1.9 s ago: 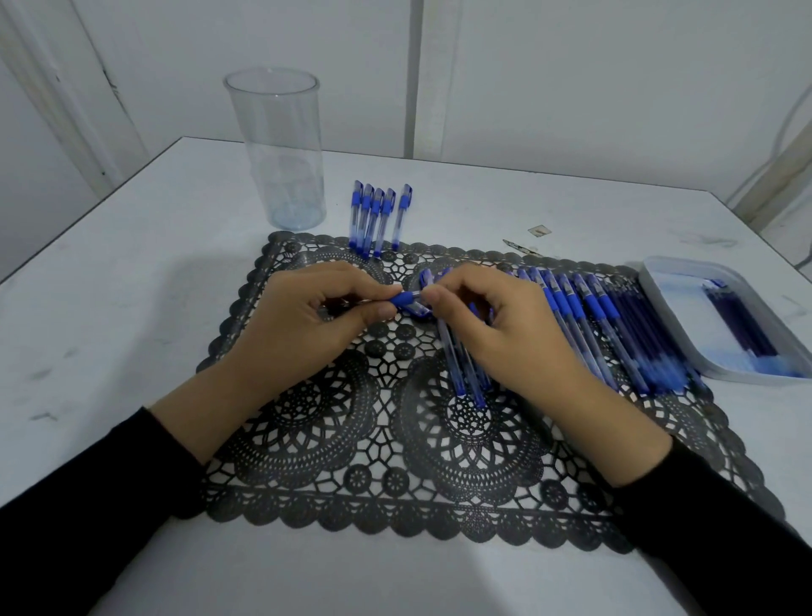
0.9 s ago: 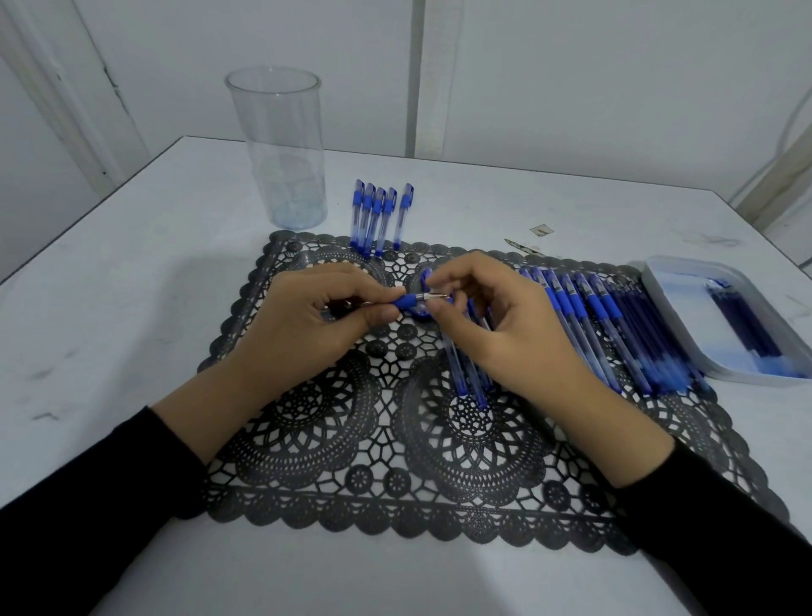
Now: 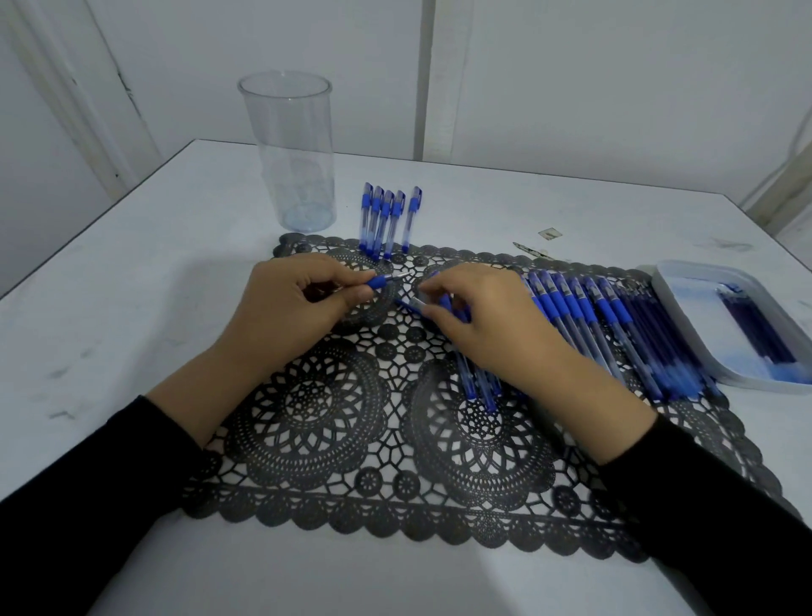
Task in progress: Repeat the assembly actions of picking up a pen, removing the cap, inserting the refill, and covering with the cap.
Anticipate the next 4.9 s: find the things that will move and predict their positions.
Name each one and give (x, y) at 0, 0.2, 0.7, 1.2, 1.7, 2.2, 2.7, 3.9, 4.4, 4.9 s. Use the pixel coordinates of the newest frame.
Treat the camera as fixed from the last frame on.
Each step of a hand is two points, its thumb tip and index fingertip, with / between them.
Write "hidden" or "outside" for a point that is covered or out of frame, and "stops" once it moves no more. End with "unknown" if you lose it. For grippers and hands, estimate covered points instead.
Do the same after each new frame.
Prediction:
blue gel pen: (343, 290) (340, 288) (352, 292) (365, 292) (368, 292) (457, 284) (443, 327) (441, 339) stops
clear pen cap with blue clip: (412, 305) (413, 308) (444, 266) (430, 274) (432, 275) (474, 220) (423, 269) (424, 286) stops
blue gel pen: (411, 220) (411, 220) (411, 220) (411, 220) (411, 220) (411, 220) (411, 220) (411, 220) (420, 222) (426, 203)
clear pen cap with blue clip: (417, 193) (417, 193) (417, 193) (417, 193) (417, 193) (417, 193) (417, 193) (417, 193) (427, 193) (418, 166)
left hand: (372, 290)/(375, 261) (368, 288)/(374, 259) (377, 294)/(379, 267) (387, 296)/(386, 271) (394, 292)/(394, 269) (372, 268)/(383, 241) (371, 290)/(369, 257) (387, 236)/(386, 206) (387, 238)/(385, 208) (385, 218)/(389, 191)
right hand: (423, 302)/(419, 286) (411, 310)/(411, 299) (458, 259)/(453, 260) (438, 280)/(429, 260) (439, 277)/(435, 253) (483, 209)/(476, 198) (422, 255)/(416, 255) (416, 207)/(407, 200) (408, 218)/(412, 218) (429, 205)/(422, 191)

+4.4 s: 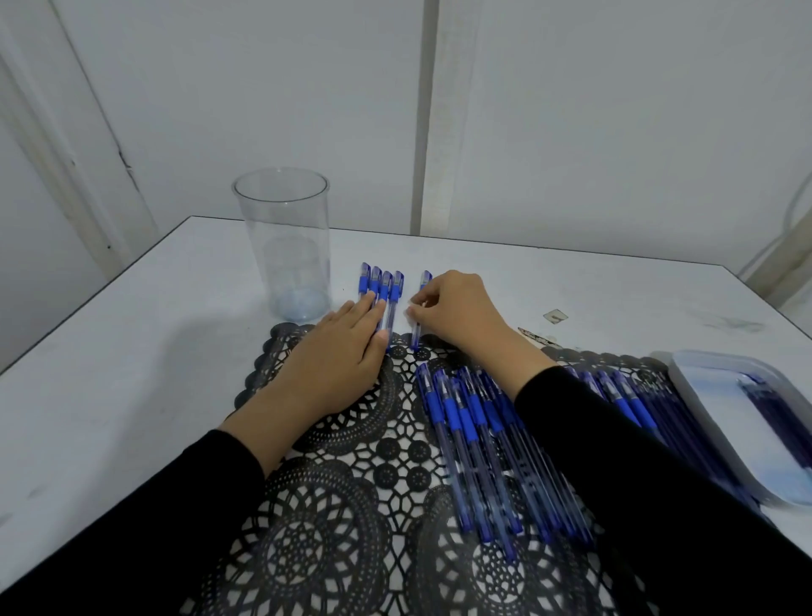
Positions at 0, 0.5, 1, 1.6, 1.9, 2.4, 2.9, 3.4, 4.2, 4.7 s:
blue gel pen: (420, 311) (427, 301) (413, 327) (368, 429) (366, 428) (355, 431) (347, 415) (334, 414) (353, 433) (355, 438)
clear pen cap with blue clip: (426, 277) (418, 258) (400, 248) (438, 409) (436, 410) (471, 391) (440, 397) (404, 424) (403, 450) (403, 450)
silver pen tip cone: hidden hidden hidden hidden hidden hidden (411, 378) (396, 376) (420, 403) (421, 411)
left hand: (385, 329)/(383, 294) (383, 313)/(388, 281) (405, 302)/(402, 263) (419, 415)/(444, 384) (412, 412)/(446, 388) (376, 407)/(424, 369) (380, 402)/(392, 369) (369, 395)/(379, 365) (384, 415)/(393, 381) (388, 422)/(401, 396)
right hand: (408, 304)/(412, 302) (430, 298)/(422, 282) (439, 352)/(434, 319) (461, 397)/(451, 382) (460, 399)/(448, 383) (493, 375)/(487, 366) (463, 390)/(449, 379) (419, 421)/(408, 408) (425, 391)/(425, 408) (435, 401)/(424, 401)

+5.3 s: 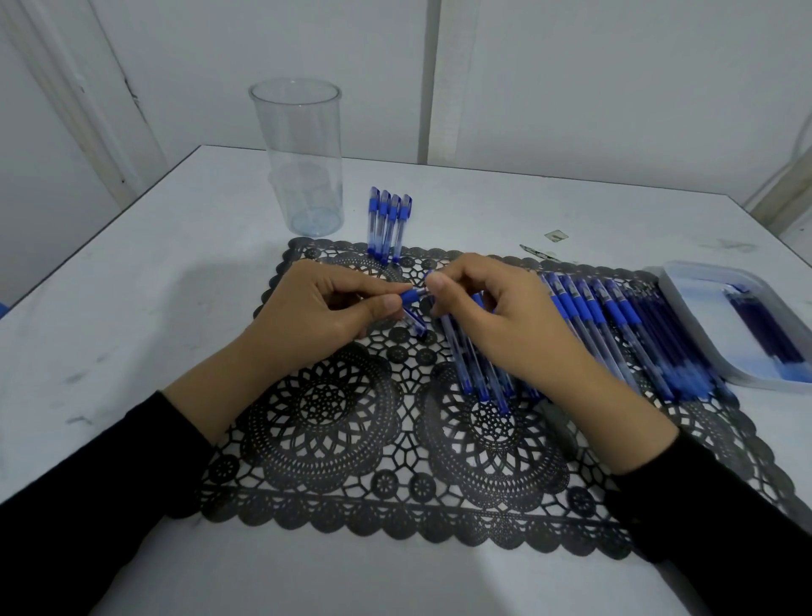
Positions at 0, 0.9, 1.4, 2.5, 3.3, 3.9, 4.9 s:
blue gel pen: (373, 302) (371, 307) (364, 305) (363, 294) (357, 287) (540, 267) (652, 284)
blue ink refill: hidden hidden hidden (425, 273) (460, 243) (693, 309) hidden
left hand: (400, 301)/(413, 281) (397, 306)/(407, 285) (386, 302)/(398, 281) (391, 291)/(398, 268) (387, 282)/(398, 253) (577, 273)/(589, 249) (698, 289)/(704, 276)
right hand: (430, 280)/(430, 296) (433, 291)/(424, 290) (441, 287)/(440, 277) (421, 281)/(418, 266) (527, 219)/(530, 209) (689, 252)/(683, 249) (792, 299)/(770, 297)

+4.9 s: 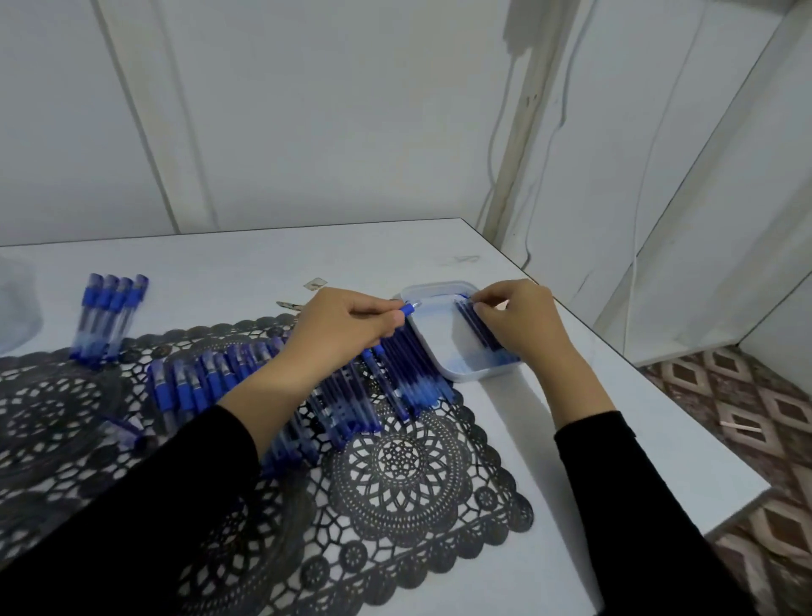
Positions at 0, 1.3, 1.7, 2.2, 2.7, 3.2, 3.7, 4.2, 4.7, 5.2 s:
blue gel pen: (370, 319) (345, 304) (173, 354) (38, 416) (38, 424) (38, 423) (41, 425) (50, 422) (45, 420) (53, 425)
blue ink refill: (480, 323) (440, 290) (315, 267) (219, 299) (207, 302) (213, 306) (215, 305) (210, 308) (136, 350) (126, 373)
left hand: (404, 315)/(405, 302) (370, 299)/(379, 283) (209, 348)/(218, 320) (81, 403)/(88, 363) (76, 405)/(89, 370) (76, 409)/(87, 367) (77, 410)/(91, 367) (89, 408)/(91, 364) (85, 404)/(86, 365) (89, 411)/(99, 373)
right hand: (482, 300)/(473, 301) (438, 282)/(433, 266) (316, 270)/(304, 254) (228, 303)/(227, 293) (222, 304)/(224, 294) (227, 306)/(227, 298) (228, 306)/(228, 299) (221, 307)/(227, 301) (170, 318)/(168, 319) (147, 364)/(150, 349)

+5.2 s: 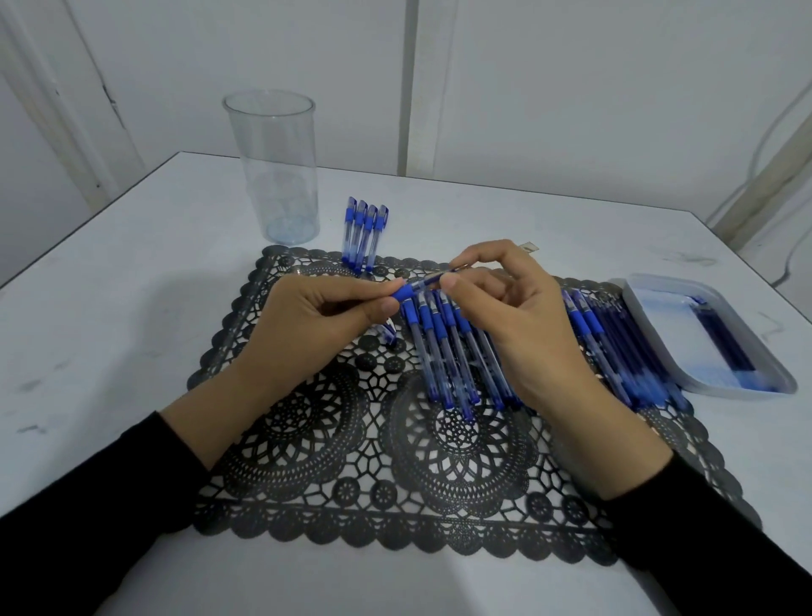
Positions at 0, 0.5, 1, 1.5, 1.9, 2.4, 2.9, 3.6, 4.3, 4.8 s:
blue gel pen: (364, 306) (324, 300) (319, 302) (323, 303) (324, 304) (336, 311) (333, 307) (333, 310) (310, 295) (319, 302)
clear pen cap with blue clip: (387, 331) (387, 331) (387, 331) (387, 331) (387, 331) (387, 331) (387, 331) (387, 331) (372, 321) (409, 264)
silver pen tip cone: hidden hidden (390, 327) (410, 273) (396, 279) (391, 294) (387, 290) (386, 295) (365, 274) (376, 282)
left hand: (391, 303)/(396, 276) (352, 297)/(356, 272) (347, 300)/(351, 275) (348, 303)/(354, 277) (353, 304)/(359, 278) (360, 310)/(366, 282) (358, 307)/(364, 280) (359, 311)/(366, 285) (336, 292)/(339, 269) (346, 306)/(347, 278)
right hand: (445, 279)/(452, 266) (403, 299)/(391, 289) (394, 320)/(372, 310) (420, 280)/(406, 267) (409, 277)/(391, 268) (390, 278)/(399, 308) (390, 279)/(393, 295) (386, 281)/(382, 278) (375, 316)/(379, 323) (427, 258)/(412, 258)

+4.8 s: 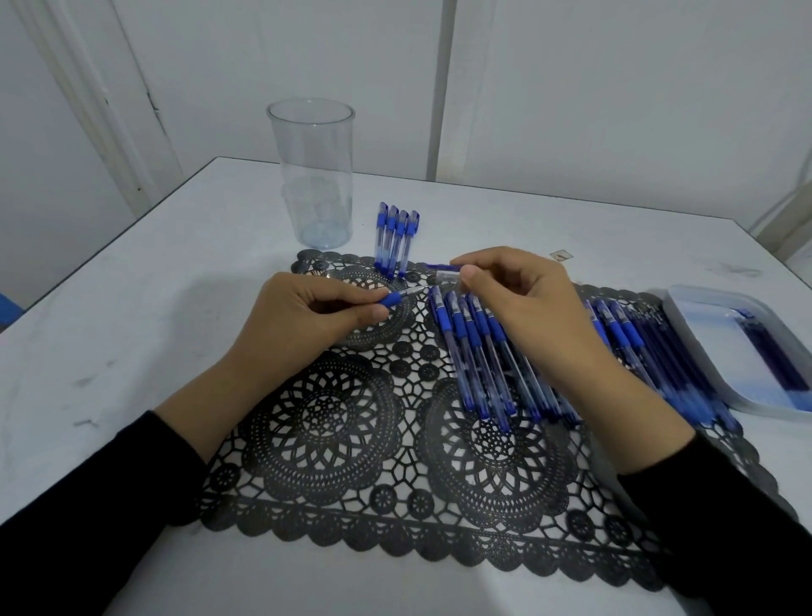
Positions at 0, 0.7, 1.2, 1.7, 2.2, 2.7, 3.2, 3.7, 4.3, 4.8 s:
blue gel pen: (357, 307) (371, 313) (386, 294) (445, 330) (439, 351) stops
clear pen cap with blue clip: (447, 272) (428, 299) (452, 260) (431, 262) (416, 295) stops
blue gel pen: (409, 244) (409, 244) (409, 244) (409, 244) (409, 244) (409, 244) (409, 244) (415, 244) (427, 246) (431, 217)
left hand: (383, 312)/(386, 284) (397, 316)/(396, 291) (411, 295)/(408, 268) (375, 296)/(370, 266) (370, 307)/(364, 267) (370, 301)/(367, 263) (391, 251)/(395, 225) (394, 256)/(397, 226) (392, 257)/(395, 227) (415, 203)/(424, 185)
right hand: (466, 266)/(451, 266) (440, 289)/(429, 287) (448, 259)/(446, 237) (434, 253)/(422, 238) (409, 287)/(407, 284) (424, 275)/(417, 275) (418, 230)/(409, 223) (411, 230)/(412, 236) (427, 241)/(423, 235) (436, 223)/(434, 207)

